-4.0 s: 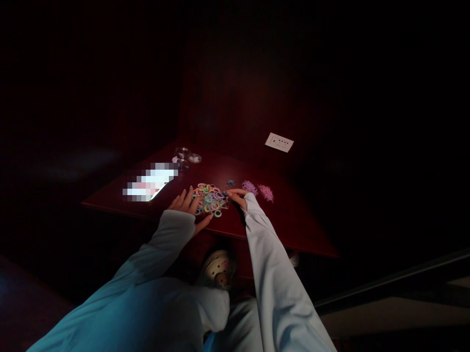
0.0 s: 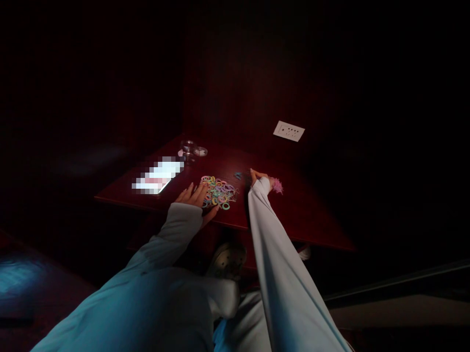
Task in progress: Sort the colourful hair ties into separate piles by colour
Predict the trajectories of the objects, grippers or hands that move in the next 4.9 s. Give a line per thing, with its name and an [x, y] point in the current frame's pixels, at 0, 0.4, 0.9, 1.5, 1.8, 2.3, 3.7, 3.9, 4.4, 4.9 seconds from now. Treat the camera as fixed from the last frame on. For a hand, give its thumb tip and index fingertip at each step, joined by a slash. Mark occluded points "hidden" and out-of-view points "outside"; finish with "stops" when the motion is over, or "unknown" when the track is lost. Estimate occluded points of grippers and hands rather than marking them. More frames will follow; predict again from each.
right hand: [252, 165]/[247, 171] [244, 167]/[242, 172] [248, 168]/[246, 180] [222, 176]/[223, 183] [219, 188]/[221, 191] [221, 195]/[220, 194] [221, 188]/[221, 191] [221, 187]/[221, 190] [218, 192]/[218, 193] [220, 185]/[223, 190]

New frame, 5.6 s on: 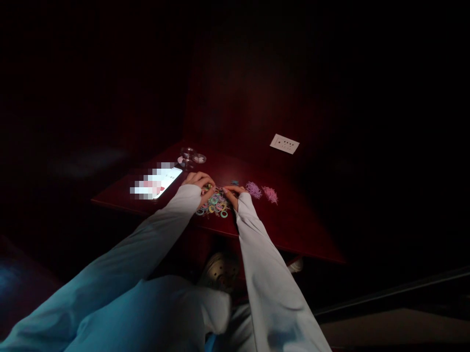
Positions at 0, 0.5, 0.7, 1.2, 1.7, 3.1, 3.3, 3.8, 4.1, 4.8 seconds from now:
purple hair tie: [220, 189] [218, 189] [220, 189] [220, 190] [244, 182] hidden hidden hidden hidden hidden
left hand: [212, 189]/[214, 190] [214, 190]/[213, 194] [212, 187]/[212, 193] [214, 190]/[215, 191] [202, 174]/[208, 180] [202, 175]/[206, 182] [202, 173]/[206, 182] [184, 160]/[200, 177] [197, 167]/[206, 186] [201, 174]/[210, 189]
right hand: [222, 188]/[220, 188] [220, 188]/[218, 188] [222, 187]/[219, 188] [219, 187]/[218, 191] [245, 177]/[245, 185] [250, 175]/[240, 187] unknown

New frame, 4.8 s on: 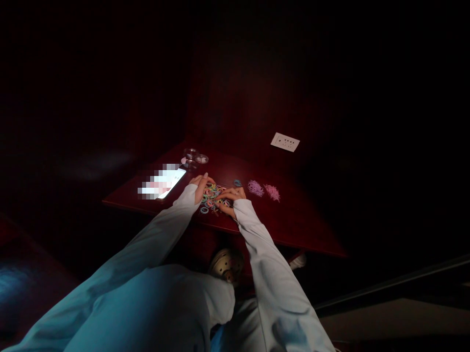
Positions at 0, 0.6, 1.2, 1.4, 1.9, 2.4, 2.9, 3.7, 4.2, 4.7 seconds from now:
blue hair tie: hidden hidden [221, 190] [221, 189] [222, 188] [223, 188] [222, 189] [241, 179] hidden hidden
left hand: [204, 173]/[213, 187] [210, 182]/[214, 187] [212, 184]/[215, 189] stops
right hand: [214, 203]/[212, 200] [213, 206]/[212, 199] [221, 194]/[219, 193] [225, 189]/[223, 192] [224, 186]/[222, 188] [226, 186]/[224, 188] [226, 186]/[225, 191] [243, 176]/[242, 178] [226, 191]/[225, 193] [216, 203]/[219, 203]

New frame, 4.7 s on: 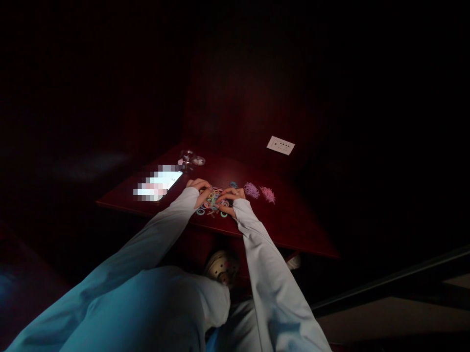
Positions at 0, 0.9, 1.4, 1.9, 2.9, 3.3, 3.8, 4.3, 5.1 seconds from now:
blue hair tie: hidden [222, 194] [221, 193] [223, 192] [239, 185] hidden hidden hidden hidden
blue hair tie: hidden hidden hidden hidden hidden [219, 192] [235, 184] [236, 183] hidden
left hand: [208, 188]/[210, 192] [218, 197]/[220, 195] [217, 199]/[218, 199] [217, 195]/[217, 198] [216, 194]/[215, 196] [214, 193]/[214, 194] stops
right hand: [212, 205]/[215, 205] [220, 193]/[221, 197] [221, 191]/[222, 196] [224, 190]/[226, 193] [242, 179]/[239, 184] [220, 188]/[220, 192] [237, 178]/[234, 185] [243, 177]/[238, 182] [223, 181]/[223, 189]

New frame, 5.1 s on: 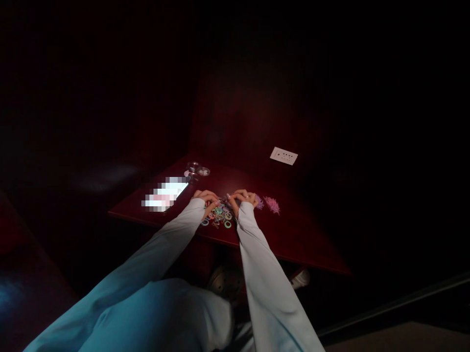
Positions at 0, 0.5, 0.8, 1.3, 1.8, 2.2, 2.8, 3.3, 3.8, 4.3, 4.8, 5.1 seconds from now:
blue hair tie: [227, 198] [238, 191] [236, 195] hidden hidden hidden hidden hidden hidden hidden hidden hidden
purple hair tie: hidden hidden hidden [222, 200] [251, 195] hidden hidden hidden hidden hidden hidden hidden
purple hair tie: hidden hidden hidden hidden hidden hidden hidden hidden [221, 205] [225, 201] [227, 202] [246, 195]
left hand: [218, 201]/[217, 205] [221, 205]/[218, 207] [220, 204]/[219, 206] [218, 201]/[219, 206] [217, 202]/[219, 200] [216, 202]/[218, 202] [206, 192]/[210, 186] [212, 194]/[213, 201] [214, 195]/[213, 201] [219, 201]/[220, 197] [222, 206]/[223, 205] [220, 205]/[222, 203]
right hand: [228, 192]/[227, 199] [240, 184]/[239, 191] [246, 185]/[241, 192] [220, 198]/[221, 206] [255, 189]/[251, 196] [242, 191]/[243, 190] [229, 205]/[228, 206] [224, 207]/[222, 209] [218, 206]/[219, 209] [226, 200]/[225, 203] [227, 199]/[225, 203] [243, 192]/[242, 196]

